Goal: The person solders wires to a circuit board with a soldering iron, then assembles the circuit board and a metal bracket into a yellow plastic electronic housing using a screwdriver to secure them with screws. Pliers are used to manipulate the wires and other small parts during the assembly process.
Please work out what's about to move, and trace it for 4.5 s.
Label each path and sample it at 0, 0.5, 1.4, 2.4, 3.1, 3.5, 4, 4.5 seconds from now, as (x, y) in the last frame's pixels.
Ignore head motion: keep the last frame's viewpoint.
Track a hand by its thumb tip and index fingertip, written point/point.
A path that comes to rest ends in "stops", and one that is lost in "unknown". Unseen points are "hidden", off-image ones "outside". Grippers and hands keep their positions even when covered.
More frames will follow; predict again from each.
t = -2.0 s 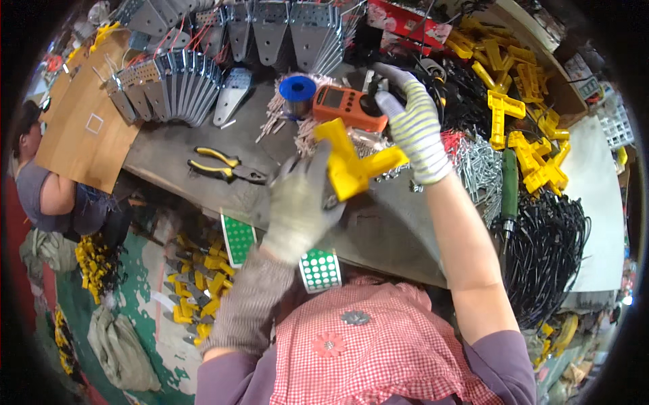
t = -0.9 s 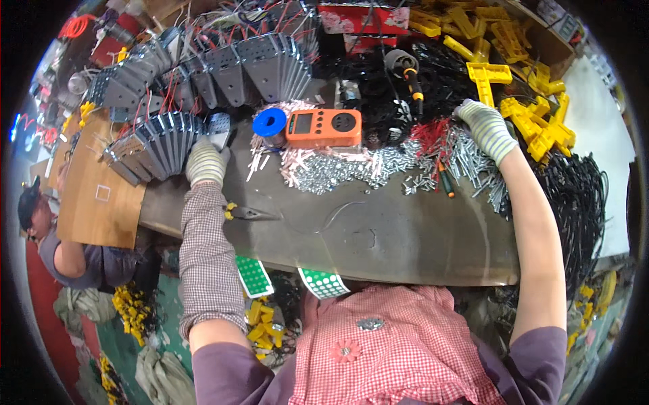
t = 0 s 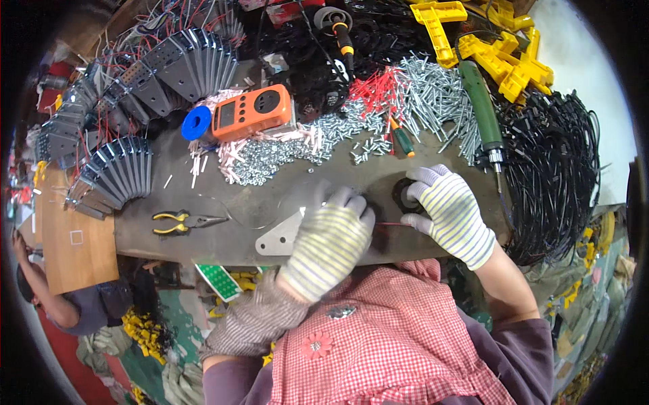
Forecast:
perforated metal plate with red wires: (294, 233) (331, 227) (328, 227) (312, 225) (332, 234) stops
black plastic spacer: (408, 194) (341, 221) hidden hidden hidden hidden hidden hidden
yellow T-shaped housing half: hidden hidden (498, 11) (497, 23) (409, 162) (326, 169) stops
long silver screw: hidden hidden hidden hidden hidden hidden (335, 166) (319, 166)
left hand: (361, 233)/(371, 206) (343, 245)/(342, 191) (370, 251)/(365, 203) (367, 249)/(366, 191) (370, 208)/(366, 151) (304, 201)/(283, 172) (306, 205)/(286, 168) (308, 203)/(288, 168)
right hand: (412, 220)/(414, 193) (376, 244)/(386, 164) (510, 18)/(516, 12) (516, 29)/(513, 19) (471, 135)/(454, 101) (447, 139)/(449, 134) (373, 156)/(370, 149) (361, 176)/(341, 167)

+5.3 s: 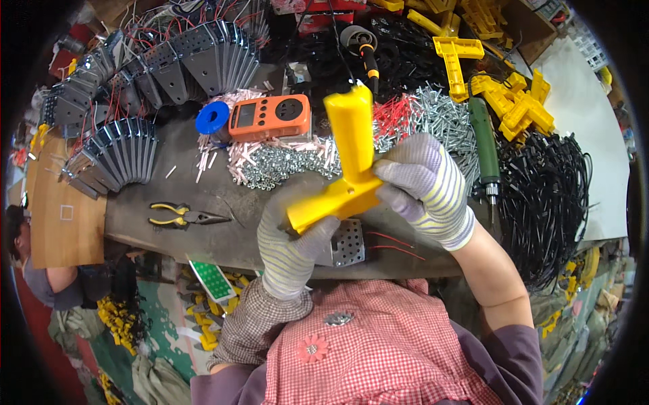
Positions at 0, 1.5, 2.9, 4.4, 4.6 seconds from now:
yellow T-shaped housing half: (351, 182) (377, 219) (373, 220) stops
green electric screwdriver: (485, 147) (485, 147) (469, 201) stops
left hand: (332, 223)/(307, 186) (363, 258)/(367, 180) (366, 253)/(378, 176) (340, 235)/(335, 227) (337, 237)/(335, 224)
right hand: (384, 193)/(383, 169) (399, 239)/(398, 219) (517, 182)/(492, 167) (523, 183)/(495, 170) (524, 183)/(496, 170)

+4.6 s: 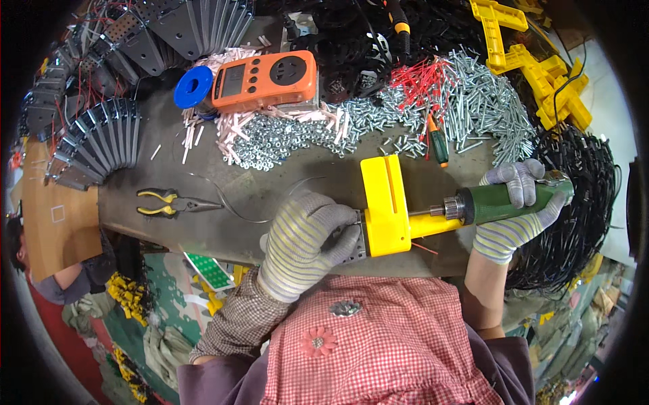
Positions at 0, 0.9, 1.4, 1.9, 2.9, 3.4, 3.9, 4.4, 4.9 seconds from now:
perforated metal plate with red wires: (340, 241) (344, 238) (312, 231) (329, 230) (324, 228) (325, 225) (336, 225) (337, 227) (348, 242)
yellow T-shaped housing half: (391, 216) (392, 215) (392, 217) (392, 217) (392, 219) (390, 220) (398, 218) (395, 218) (403, 222)
green electric screwdriver: (504, 200) (504, 203) (534, 248) (521, 248) (509, 247) (526, 248) (573, 91) (531, 109) (531, 109)
black power cord with stripped leads: hidden hidden hidden hidden hidden hidden hidden (566, 207) (611, 216)
left hand: (348, 232)/(347, 219) (351, 230)/(356, 217) (248, 169)/(239, 165) (321, 234)/(317, 234) (354, 260)/(354, 249) (350, 256)/(352, 252) (344, 262)/(348, 252) (346, 260)/(349, 249) (323, 255)/(327, 215)
right hand: (568, 196)/(544, 174) (573, 202)/(548, 168) (584, 251)/(573, 221) (570, 244)/(553, 212) (567, 237)/(545, 215) (562, 253)/(544, 228) (531, 80)/(556, 76) (569, 207)/(572, 202) (613, 229)/(620, 225)

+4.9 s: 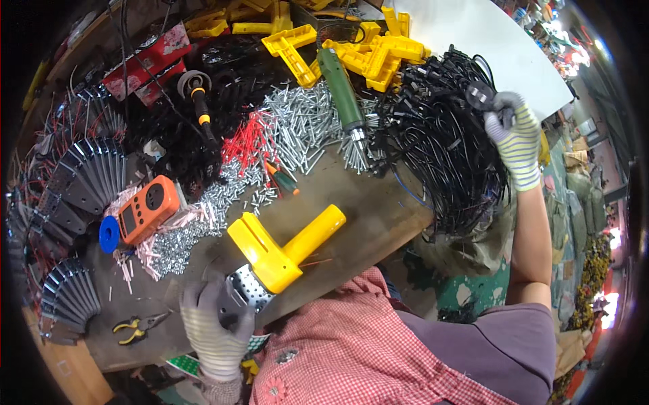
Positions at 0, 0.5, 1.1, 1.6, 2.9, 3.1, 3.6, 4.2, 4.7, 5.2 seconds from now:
perforated metal plate with red wires: (241, 291) (239, 301) (197, 312) stops
yellow T-shaped housing half: (276, 255) (297, 284) (282, 293) stops
black power cord with stripped leads: (481, 103) (317, 119) (326, 137) (280, 151) (275, 160) (275, 159) (272, 162) (281, 156) (277, 160) (283, 159)
small white insulating sleeve: hidden hidden hidden (155, 281) (245, 282) (250, 283) (281, 267) (294, 272) (286, 280) (283, 275)
left hand: (249, 311)/(227, 281) (249, 320)/(248, 299) (157, 277)/(151, 268) (153, 288)/(148, 271) (256, 286)/(241, 280) (259, 290)/(246, 283) (277, 286)/(270, 274) (201, 246)/(197, 235) (206, 251)/(204, 242) (263, 286)/(251, 273)
right hand: (493, 110)/(496, 100) (288, 67)/(290, 56) (381, 248)/(369, 231) (313, 230)/(310, 223) (283, 273)/(278, 264) (284, 272)/(280, 263) (294, 263)/(279, 249) (297, 283)/(294, 266) (290, 274)/(287, 265) (291, 273)/(289, 264)

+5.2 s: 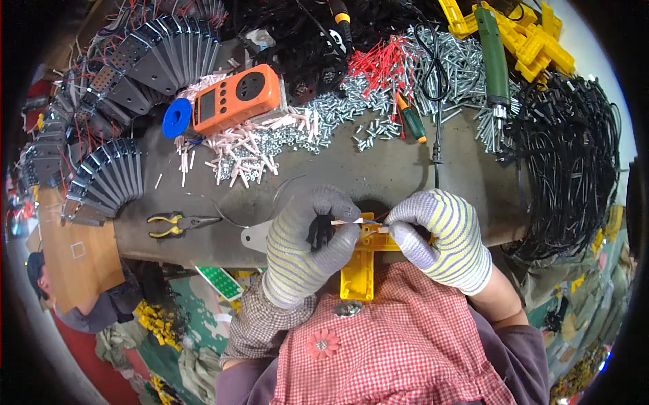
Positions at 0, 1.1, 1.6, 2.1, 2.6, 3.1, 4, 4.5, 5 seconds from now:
black power cord with stripped leads: (438, 99) (439, 101) (446, 100) (461, 101) (477, 92) (447, 80) (434, 93) (438, 100) (454, 102)
small white insulating sleeve: (347, 222) (384, 226) (383, 226) hidden hidden hidden hidden hidden hidden
small red wire lead: hidden hidden hidden hidden hidden (366, 150) (382, 186) (365, 197) (387, 223)
left hand: (353, 233)/(347, 214) (379, 246)/(373, 217) (363, 231)/(353, 230) (366, 181)/(353, 178) (384, 106)/(366, 100) (352, 179)/(346, 166) (352, 187)/(351, 179) (384, 213)/(372, 195) (378, 239)/(373, 229)
right hand: (394, 232)/(395, 220) (409, 239)/(410, 212) (410, 235)/(411, 220) (445, 189)/(433, 180) (460, 171)/(450, 159) (368, 166)/(365, 154) (388, 192)/(390, 185) (403, 200)/(406, 194) (420, 206)/(419, 196)

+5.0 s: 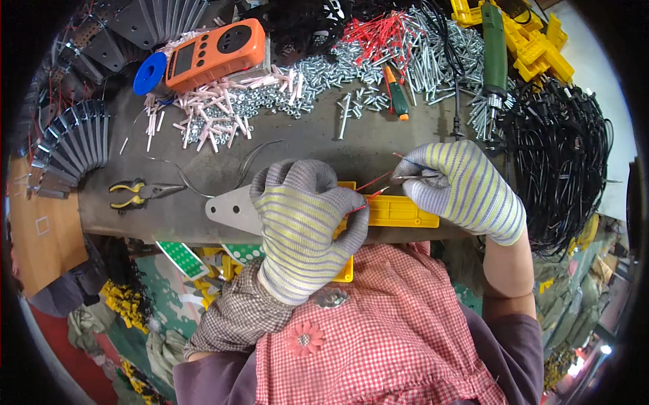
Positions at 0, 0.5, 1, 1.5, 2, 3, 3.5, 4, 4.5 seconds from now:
black power cord with stripped leads: (455, 79) (439, 76) (443, 78) (440, 79) (438, 79) (427, 79) (428, 77) (439, 68) (441, 69)
small red wire lead: (369, 199) (363, 199) (363, 207) (345, 202) (350, 207) (359, 218) (359, 214) (368, 210) (371, 193)
left hand: (358, 216)/(353, 205) (371, 213)/(360, 188) (365, 218)/(361, 203) (359, 206)/(354, 189) (368, 218)/(363, 204) (360, 230)/(357, 210) (360, 224)/(355, 213) (361, 210)/(351, 197) (354, 197)/(350, 195)
right hand: (408, 184)/(406, 173) (382, 190)/(385, 180) (402, 184)/(409, 171) (387, 215)/(388, 197) (393, 206)/(403, 198) (387, 226)/(391, 214) (384, 213)/(391, 204) (401, 201)/(397, 169) (391, 173)/(388, 156)

